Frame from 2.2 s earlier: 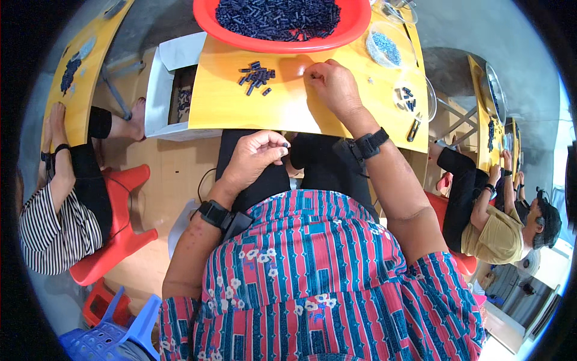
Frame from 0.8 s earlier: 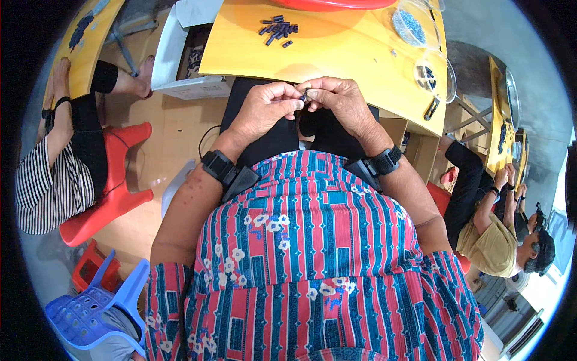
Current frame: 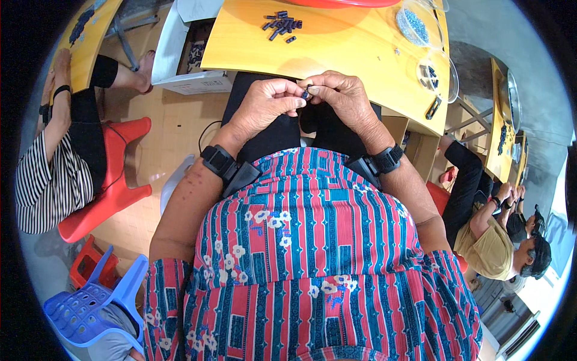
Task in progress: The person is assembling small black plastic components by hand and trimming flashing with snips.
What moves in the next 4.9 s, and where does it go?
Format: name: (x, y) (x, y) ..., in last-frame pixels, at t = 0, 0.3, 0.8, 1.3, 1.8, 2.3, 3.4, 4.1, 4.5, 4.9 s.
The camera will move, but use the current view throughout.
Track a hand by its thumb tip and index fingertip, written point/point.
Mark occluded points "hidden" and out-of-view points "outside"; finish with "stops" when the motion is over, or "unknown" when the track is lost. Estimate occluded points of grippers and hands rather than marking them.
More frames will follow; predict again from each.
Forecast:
small dark plastic tube component: (305, 95) (306, 95) (304, 95) (303, 92) (302, 90) (306, 90) (307, 94) (322, 73) (322, 73) hidden
left hand: (301, 101)/(304, 97) (302, 101)/(304, 97) (303, 99)/(304, 99) (299, 97)/(301, 97) (298, 93)/(302, 94) (298, 92)/(302, 90) (298, 95)/(301, 93) (317, 79)/(315, 74) (317, 77)/(315, 72) (319, 83)/(316, 78)
right hand: (312, 90)/(303, 84) (310, 91)/(303, 85) (309, 92)/(302, 85) (310, 93)/(297, 84) (309, 96)/(297, 83) (310, 91)/(301, 82) (313, 88)/(304, 85) (329, 73)/(322, 67) (332, 70)/(327, 69) (325, 74)/(324, 76)

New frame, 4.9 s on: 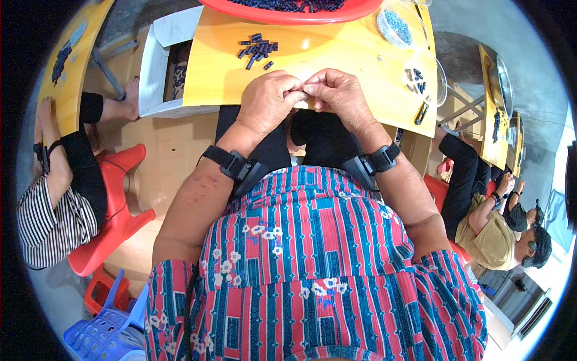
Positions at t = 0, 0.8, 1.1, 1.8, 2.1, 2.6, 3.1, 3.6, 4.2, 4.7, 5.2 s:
small dark plastic tube component: hidden hidden hidden hidden hidden (294, 100) (301, 102) (306, 95) stops
left hand: (302, 95)/(299, 90) (301, 117)/(298, 112) (299, 114)/(297, 109) (303, 111)/(301, 106) (303, 111)/(300, 107) (295, 104)/(293, 105) (297, 105)/(298, 105) (293, 98)/(295, 98) (295, 99)/(298, 91) (297, 103)/(300, 94) (298, 101)/(300, 97)
right hand: (308, 86)/(308, 87) (303, 111)/(309, 111) (302, 109)/(310, 109) (306, 107)/(313, 108) (307, 107)/(311, 108) (301, 110)/(295, 95) (303, 111)/(297, 97) (303, 101)/(296, 94) (302, 100)/(300, 107) (308, 98)/(302, 107) (308, 97)/(302, 107)

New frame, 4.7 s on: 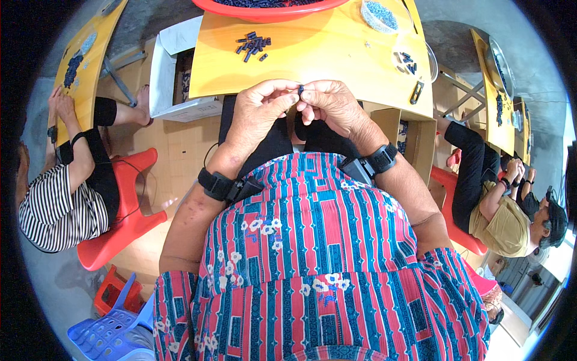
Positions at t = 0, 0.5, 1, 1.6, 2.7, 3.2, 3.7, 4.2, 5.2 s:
small dark plastic tube component: (300, 90) (299, 88) (278, 98) (287, 102) (279, 94) stops
black thread snips: (417, 91) (417, 91) (417, 91) (416, 88) (341, 109) (305, 121) (300, 124) (297, 122) (289, 119)
left hand: (293, 97)/(295, 87) (293, 95)/(296, 91) (277, 101)/(280, 100) (280, 107)/(284, 104) (273, 101)/(280, 93) (274, 98)/(278, 91) stops
right hand: (303, 91)/(299, 101) (304, 90)/(299, 100) (369, 94)/(373, 97) (408, 94)/(421, 87) (346, 100)/(337, 94) (313, 102)/(306, 103) (311, 103)/(308, 101) (311, 103)/(311, 97) (319, 100)/(304, 89)

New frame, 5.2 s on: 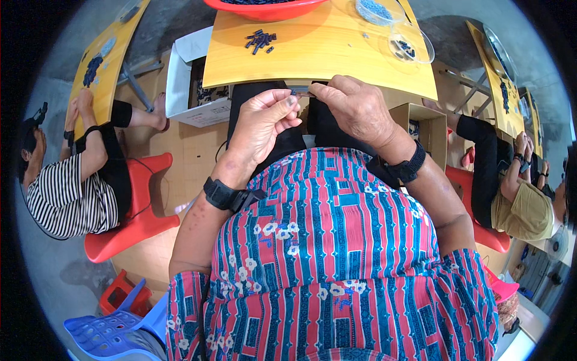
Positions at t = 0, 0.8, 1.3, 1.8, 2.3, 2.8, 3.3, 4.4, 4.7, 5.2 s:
small dark plastic tube component: (293, 94) (288, 88) (282, 86) (282, 85) (275, 87) (289, 93) (292, 96) (287, 94) stops
black thread snips: (307, 91) (304, 86) (298, 86) (298, 86) (297, 82) (316, 68) (308, 73) (315, 79) (305, 87) (303, 88)
left hand: (290, 98)/(293, 94) (277, 83)/(293, 96) (273, 80)/(280, 100) (273, 78)/(276, 103) (271, 81)/(274, 101) (283, 88)/(286, 108) (286, 91)/(290, 108) unknown
right hand: (332, 99)/(316, 87) (328, 95)/(313, 81) (320, 101)/(309, 84) (321, 97)/(307, 77) (322, 90)/(306, 74) (308, 80)/(298, 74) (299, 85)/(290, 84) (314, 83)/(309, 77) (318, 95)/(309, 83) (315, 96)/(310, 87)

